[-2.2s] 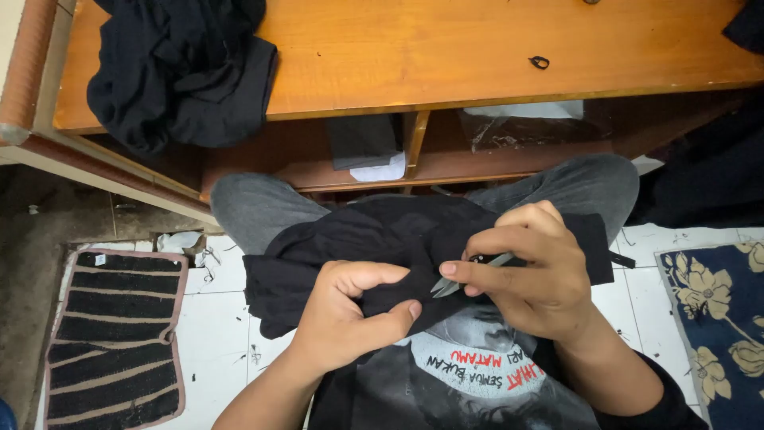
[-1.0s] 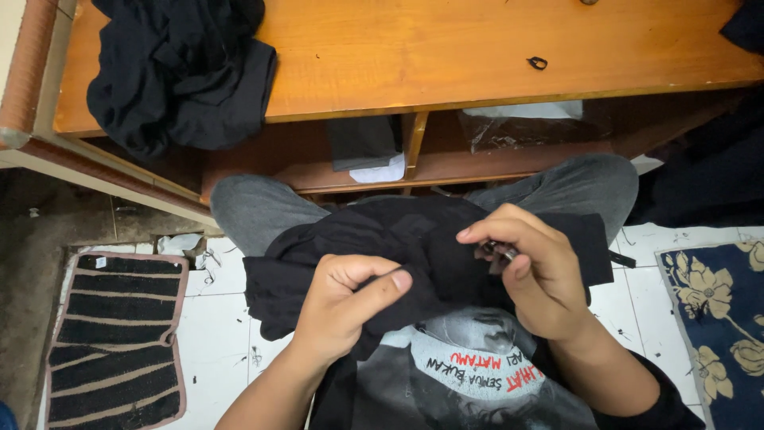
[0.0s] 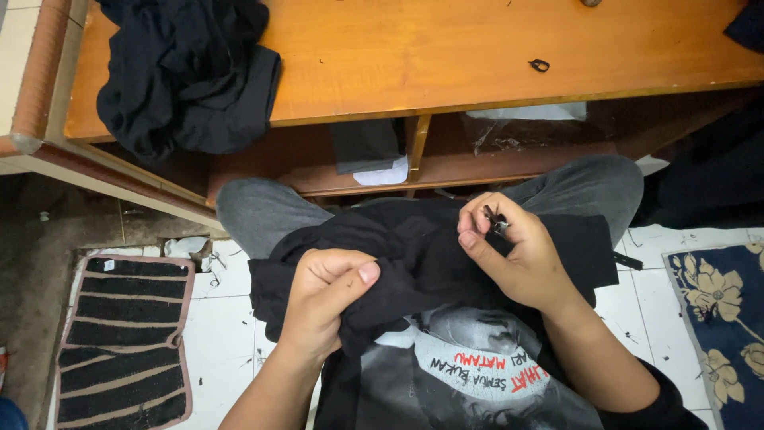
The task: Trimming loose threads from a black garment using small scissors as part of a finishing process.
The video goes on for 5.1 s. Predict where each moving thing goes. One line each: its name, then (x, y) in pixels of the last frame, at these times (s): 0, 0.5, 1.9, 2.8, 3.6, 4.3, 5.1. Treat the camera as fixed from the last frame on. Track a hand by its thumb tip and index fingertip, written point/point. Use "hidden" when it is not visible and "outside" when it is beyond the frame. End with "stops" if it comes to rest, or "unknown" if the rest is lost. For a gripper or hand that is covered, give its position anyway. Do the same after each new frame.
small thread snips: (495, 221) (500, 234) (446, 279) (455, 285) (447, 282) (448, 283) (512, 257)
left hand: (378, 266)/(357, 302) (382, 283)/(400, 277) (419, 293)/(410, 300) (412, 291)/(392, 308) (420, 292)/(405, 307) (424, 293)/(414, 301) (406, 281)/(416, 290)
right hand: (462, 231)/(487, 237) (491, 251)/(480, 241) (447, 288)/(449, 269) (458, 295)/(457, 267) (449, 285)/(450, 273) (450, 289)/(449, 268) (526, 266)/(462, 232)

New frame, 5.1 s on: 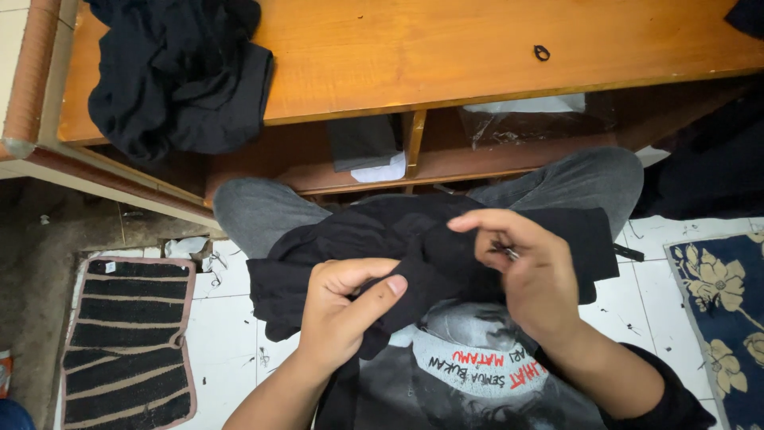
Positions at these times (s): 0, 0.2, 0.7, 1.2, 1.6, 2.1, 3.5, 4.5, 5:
black garment: (403, 247) (400, 239) (397, 247) (403, 251) (402, 250) (401, 247) (408, 251) (397, 266) (397, 264)
small thread snips: (507, 252) (471, 258) (482, 251) (508, 226) (507, 230) (503, 275) (480, 322) (492, 329) (494, 323)
left hand: (401, 278)/(411, 287) (386, 270)/(421, 272) (380, 266)/(419, 284) (377, 278)/(413, 285) (371, 281)/(408, 284) (379, 284)/(410, 284) (384, 295)/(417, 268) (305, 330)/(385, 317) (309, 325)/(390, 306)
right hand: (521, 262)/(457, 228) (409, 284)/(410, 264) (429, 302)/(429, 245) (469, 221)/(460, 243) (466, 224)/(457, 247) (447, 287)/(449, 261) (446, 274)/(434, 284) (443, 307)/(445, 291) (445, 299)/(445, 287)

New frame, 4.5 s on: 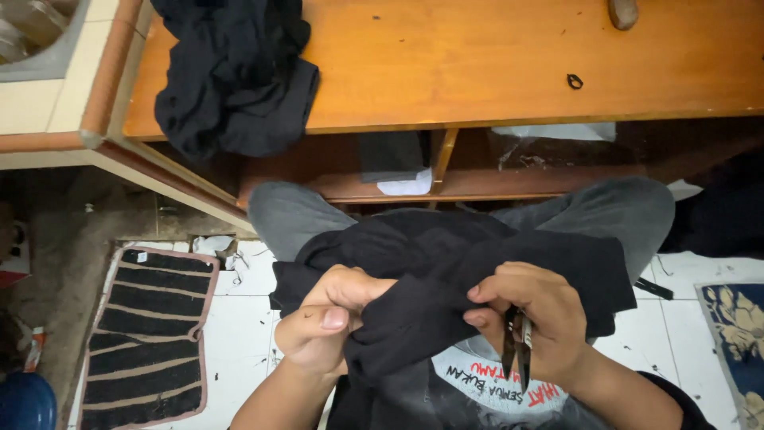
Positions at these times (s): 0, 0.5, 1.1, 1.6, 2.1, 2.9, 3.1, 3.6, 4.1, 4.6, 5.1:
black garment: (430, 269) (430, 267) (430, 267) (397, 255) (383, 248) (435, 270) (386, 242) (397, 265) (386, 254) (446, 265) (436, 271)
small thread snips: (517, 337) (519, 332) (518, 330) (548, 254) (564, 270) outside (588, 266) (599, 253) (579, 261) (613, 248) (612, 285)
left hand: (345, 317)/(416, 315) (347, 313)/(420, 306) (352, 308)/(419, 289) (270, 197)/(266, 195) (227, 206)/(234, 202) (239, 199)/(240, 195) (475, 300)/(476, 271) (523, 314)/(518, 320) (443, 246)/(438, 286) (484, 279)/(451, 189) (437, 261)/(438, 297)
right hand: (470, 312)/(473, 298) (473, 305)/(472, 294) (472, 302)/(472, 291) (520, 246)/(548, 255) (534, 267)/(566, 279) (729, 257)/(740, 251) (550, 263)/(584, 264) (553, 242)/(582, 268) (516, 255)/(561, 271) (545, 261)/(592, 274) (539, 296)/(611, 298)

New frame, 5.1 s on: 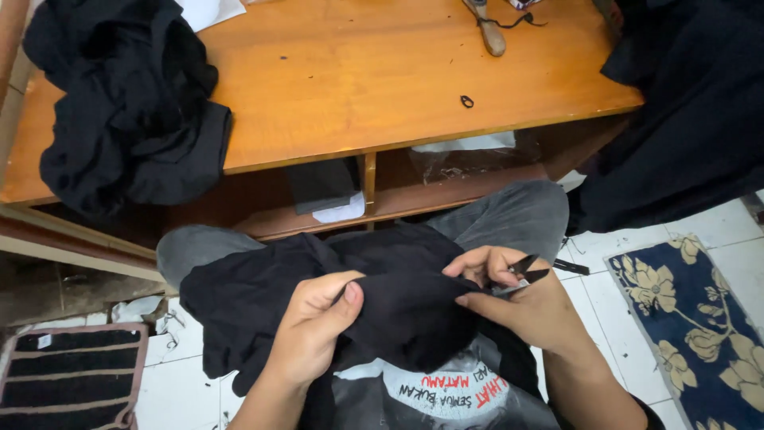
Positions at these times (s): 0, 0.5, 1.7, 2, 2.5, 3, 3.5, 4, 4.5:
black garment: (364, 293) (352, 286) (361, 290) (362, 295) (364, 274) (353, 275) (367, 266) (374, 257) (373, 261)
small thread snips: (518, 275) (557, 253) (577, 249) (571, 237) (550, 238) (506, 257) (531, 252) (548, 261) (540, 269)
left hand: (361, 283)/(370, 318) (341, 288)/(365, 281) (322, 308)/(341, 294) (315, 342)/(354, 268) (342, 324)/(296, 226) (356, 311)/(300, 231) (334, 303)/(271, 221) (301, 268)/(285, 209) (298, 269)/(283, 213)
right hand: (463, 297)/(519, 286) (512, 262)/(551, 270) (545, 269)/(563, 271) (540, 255)/(556, 263) (513, 261)/(541, 249) (465, 265)/(495, 267) (503, 255)/(525, 263) (508, 269)/(537, 281) (504, 267)/(534, 283)

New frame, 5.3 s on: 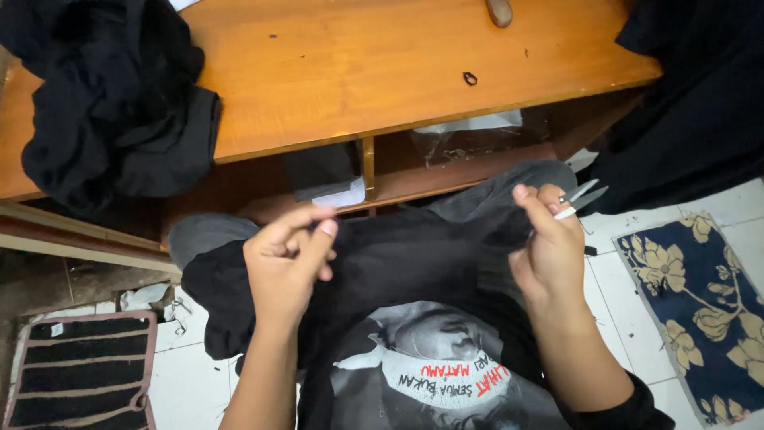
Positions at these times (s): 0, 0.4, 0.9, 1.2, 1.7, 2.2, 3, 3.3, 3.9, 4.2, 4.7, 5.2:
black garment: (364, 269) (355, 262) (339, 263) (317, 262) (289, 266) (317, 248) (262, 279) (262, 274) (266, 269) (307, 271) (276, 273) (273, 275)
small thread snips: (571, 205) (554, 211) (487, 189) (438, 230) (507, 182) (484, 164) (430, 285) (483, 226) (478, 252) (518, 229) (408, 231) (491, 217)
left hand: (333, 226)/(335, 212) (284, 269)/(267, 236) (315, 240)/(313, 220) (221, 232)/(243, 208) (66, 250)/(68, 241) (445, 317)/(396, 239) (351, 240)/(346, 264) (359, 248)/(356, 226) (339, 254)/(351, 256) (308, 249)/(321, 246) (125, 265)/(115, 206) (84, 275)/(60, 281)
right hand: (521, 192)/(553, 216) (522, 196)/(541, 216) (454, 182)/(482, 196) (409, 239)/(439, 234) (466, 192)/(499, 202) (458, 170)/(480, 177) (390, 267)/(431, 286) (438, 221)/(470, 246) (428, 235)/(479, 274) (456, 218)/(502, 246) (384, 248)/(399, 233) (454, 212)/(484, 232)

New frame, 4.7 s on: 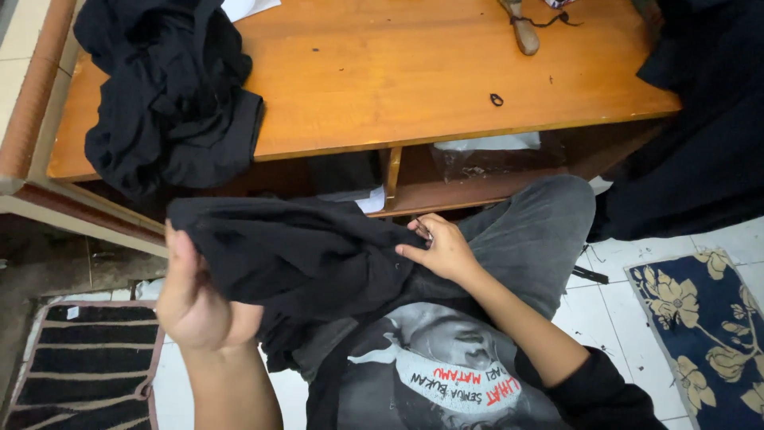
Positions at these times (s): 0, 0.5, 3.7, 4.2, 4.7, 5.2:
black garment: (304, 263) (306, 263) (444, 310) (337, 289) (348, 287) (337, 294)
small thread snips: (427, 236) (510, 227) outside (519, 279) (539, 261) (558, 274)
left hand: (180, 239)/(177, 186) (144, 245)/(123, 248) (255, 314)/(249, 278) (430, 292)/(422, 277) (467, 324)/(435, 279) (405, 281)/(411, 281)
right hand: (403, 251)/(418, 238) (475, 220)/(503, 241) (647, 314)/(677, 300) (460, 303)/(507, 285) (475, 255)/(524, 269) (489, 266)/(537, 287)

